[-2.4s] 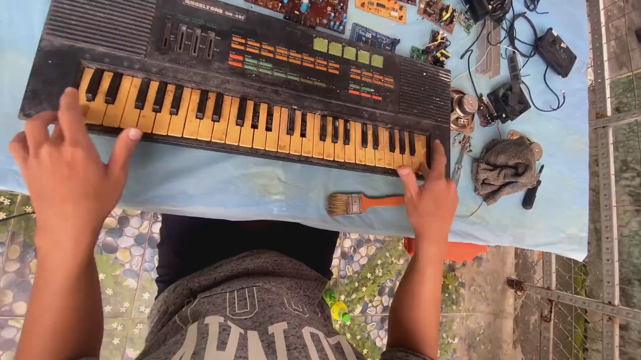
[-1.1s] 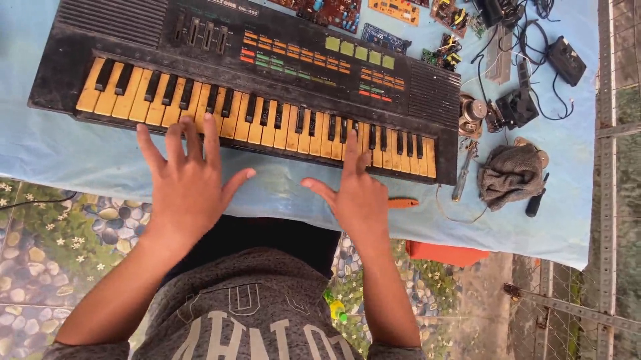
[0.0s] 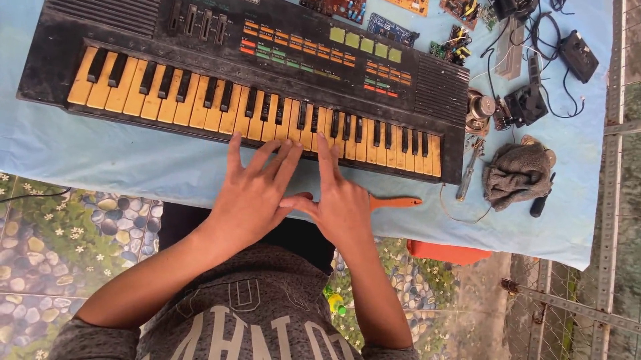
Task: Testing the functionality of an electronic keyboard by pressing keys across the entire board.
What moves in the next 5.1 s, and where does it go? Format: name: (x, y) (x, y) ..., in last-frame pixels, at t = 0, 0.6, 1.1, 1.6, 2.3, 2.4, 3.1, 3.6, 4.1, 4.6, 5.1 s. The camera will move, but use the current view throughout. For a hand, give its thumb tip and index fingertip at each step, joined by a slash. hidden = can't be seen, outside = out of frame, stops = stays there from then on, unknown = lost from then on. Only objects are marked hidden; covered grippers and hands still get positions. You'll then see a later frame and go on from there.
left hand: (297, 197)/(298, 147) (311, 185)/(307, 142) (304, 181)/(303, 147) (306, 181)/(303, 146) (289, 179)/(286, 138) (255, 162)/(254, 129) (220, 133)/(241, 122) (226, 134)/(242, 126) (239, 138)/(217, 95) (238, 136)/(206, 93) (235, 132)/(194, 87)
right hand: (274, 205)/(319, 131) (268, 216)/(312, 134) (261, 215)/(304, 132) (258, 212)/(304, 129) (314, 200)/(343, 136) (334, 179)/(355, 144) (342, 158)/(347, 145) (343, 157)/(349, 148) (343, 159)/(381, 140) (347, 158)/(387, 138) (351, 157)/(387, 139)

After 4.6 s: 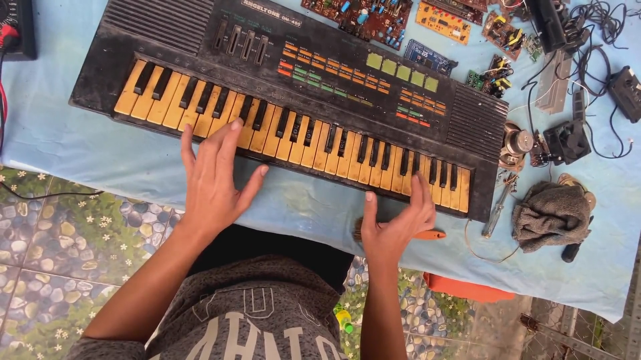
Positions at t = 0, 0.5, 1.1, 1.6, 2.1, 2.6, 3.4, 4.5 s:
left hand: (265, 162)/(239, 121) (263, 158)/(229, 115) (264, 158)/(251, 122) (265, 159)/(241, 121) (255, 161)/(223, 124) (264, 184)/(229, 132) (227, 163)/(193, 130) (287, 199)/(274, 171)
right hand: (371, 190)/(415, 175) (375, 190)/(415, 176) (373, 189)/(402, 175) (379, 192)/(408, 180) (403, 207)/(438, 196) (395, 210)/(432, 196) (396, 215)/(432, 200) (340, 231)/(371, 197)

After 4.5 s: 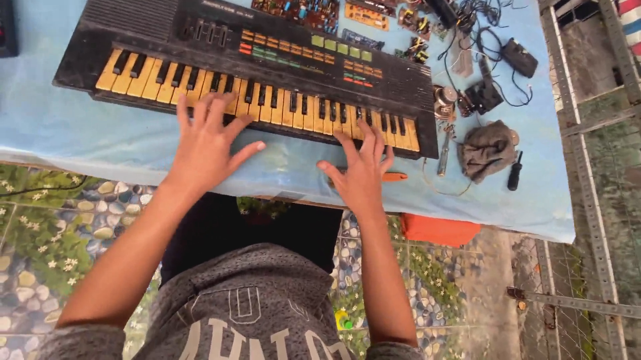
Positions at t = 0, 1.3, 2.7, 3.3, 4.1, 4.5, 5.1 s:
left hand: (263, 143)/(248, 122) (227, 121)/(207, 84) (249, 125)/(234, 92) (208, 101)/(173, 59) (245, 124)/(228, 95) (269, 117)/(250, 108) (293, 129)/(283, 109)
right hand: (314, 161)/(335, 134) (366, 155)/(389, 135) (324, 157)/(345, 121) (358, 150)/(400, 116) (324, 140)/(342, 123) (284, 134)/(307, 107) (292, 147)/(332, 104)

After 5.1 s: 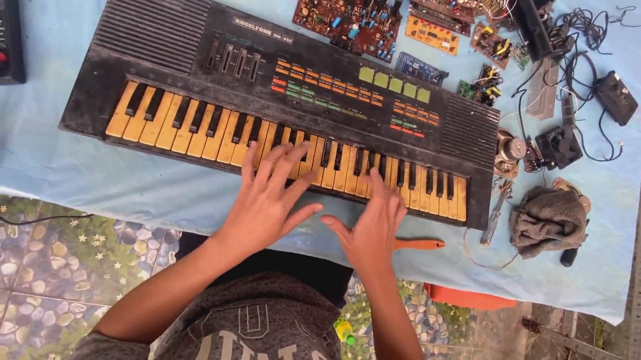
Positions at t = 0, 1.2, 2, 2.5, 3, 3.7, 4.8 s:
left hand: (322, 203)/(314, 176) (271, 170)/(262, 137) (276, 167)/(269, 136) (261, 151)/(239, 121) (266, 165)/(247, 130) (265, 159)/(255, 141) (261, 156)/(253, 139)
right hand: (318, 218)/(373, 169) (351, 198)/(377, 166) (499, 201)/(498, 196) (491, 218)/(499, 225) (489, 223)/(496, 227) (382, 102)/(371, 99) (329, 79)/(320, 77)

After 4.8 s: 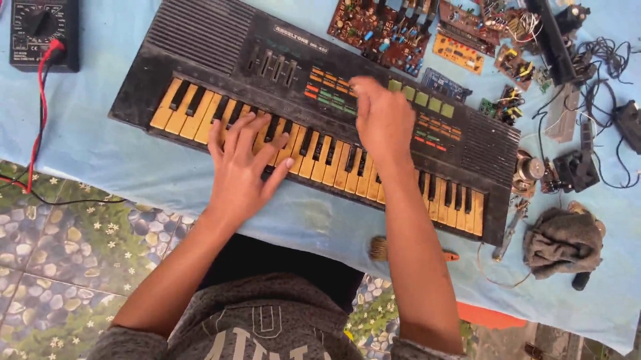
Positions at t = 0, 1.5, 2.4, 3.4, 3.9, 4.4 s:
left hand: (292, 157)/(286, 140) (287, 190)/(259, 143) (303, 216)/(289, 154) (264, 191)/(241, 147) (333, 227)/(322, 176) (346, 224)/(340, 190)
right hand: (361, 88)/(351, 86) (368, 229)/(395, 197) (361, 239)/(399, 197) (393, 243)/(424, 211) (334, 249)/(381, 198) (339, 255)/(383, 204)

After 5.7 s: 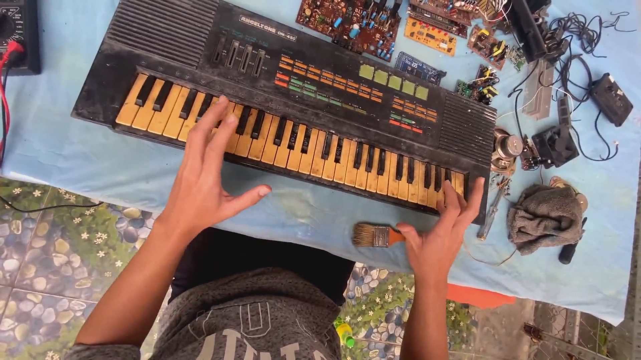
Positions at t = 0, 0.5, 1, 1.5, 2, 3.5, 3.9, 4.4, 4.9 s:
left hand: (270, 185)/(238, 117) (254, 182)/(182, 101) (231, 165)/(160, 96) (240, 164)/(212, 138) (234, 140)/(210, 123) (234, 137)/(206, 109) (236, 136)/(211, 134) (233, 139)/(208, 126) (257, 147)/(205, 128)
right hand: (402, 227)/(446, 183) (420, 227)/(474, 185) (416, 225)/(442, 188) (402, 223)/(436, 189) (414, 192)/(438, 185) (414, 194)/(442, 189) (415, 194)/(426, 194) (415, 196)/(430, 190) (399, 191)/(428, 189)

